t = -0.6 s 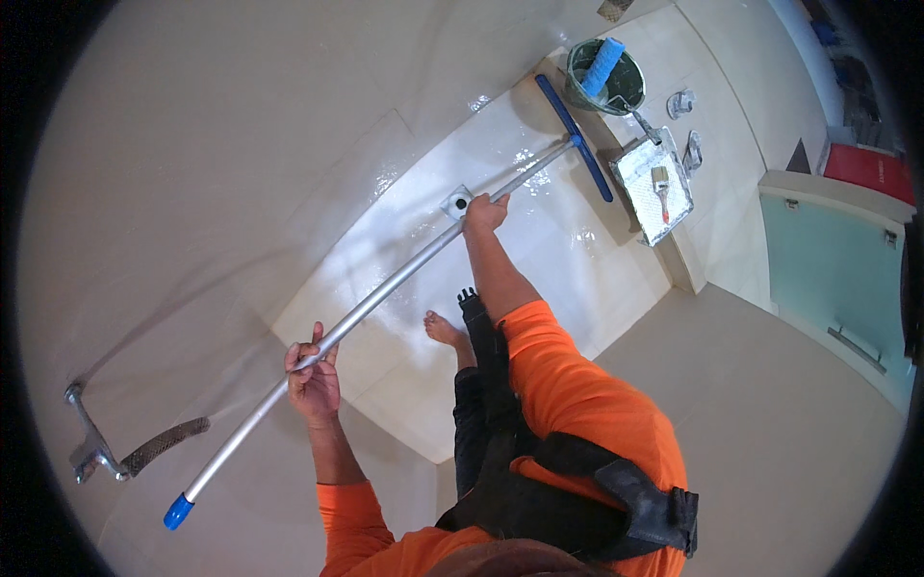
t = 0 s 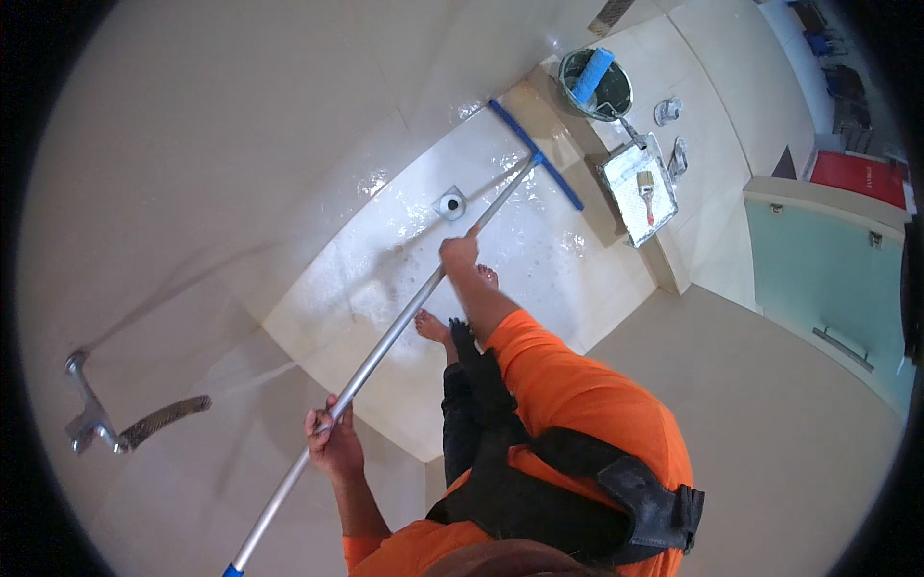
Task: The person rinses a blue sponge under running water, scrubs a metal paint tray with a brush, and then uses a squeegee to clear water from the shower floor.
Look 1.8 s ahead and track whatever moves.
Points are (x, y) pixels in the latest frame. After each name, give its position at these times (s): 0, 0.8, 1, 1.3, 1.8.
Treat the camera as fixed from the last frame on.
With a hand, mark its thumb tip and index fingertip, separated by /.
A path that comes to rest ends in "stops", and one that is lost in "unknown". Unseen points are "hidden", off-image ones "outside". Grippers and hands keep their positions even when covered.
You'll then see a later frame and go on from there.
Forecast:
blue floor squeegee with long silver handle: (409, 313) (422, 356) (425, 353) (413, 366) (395, 400)
left hand: (323, 433)/(310, 408) (325, 494)/(319, 445) (334, 486)/(345, 433) (316, 506)/(339, 455) (314, 543)/(331, 511)
right hand: (450, 241)/(483, 227) (495, 236)/(497, 233) (502, 228)/(499, 227) (492, 235)/(491, 234) (486, 235)/(482, 233)

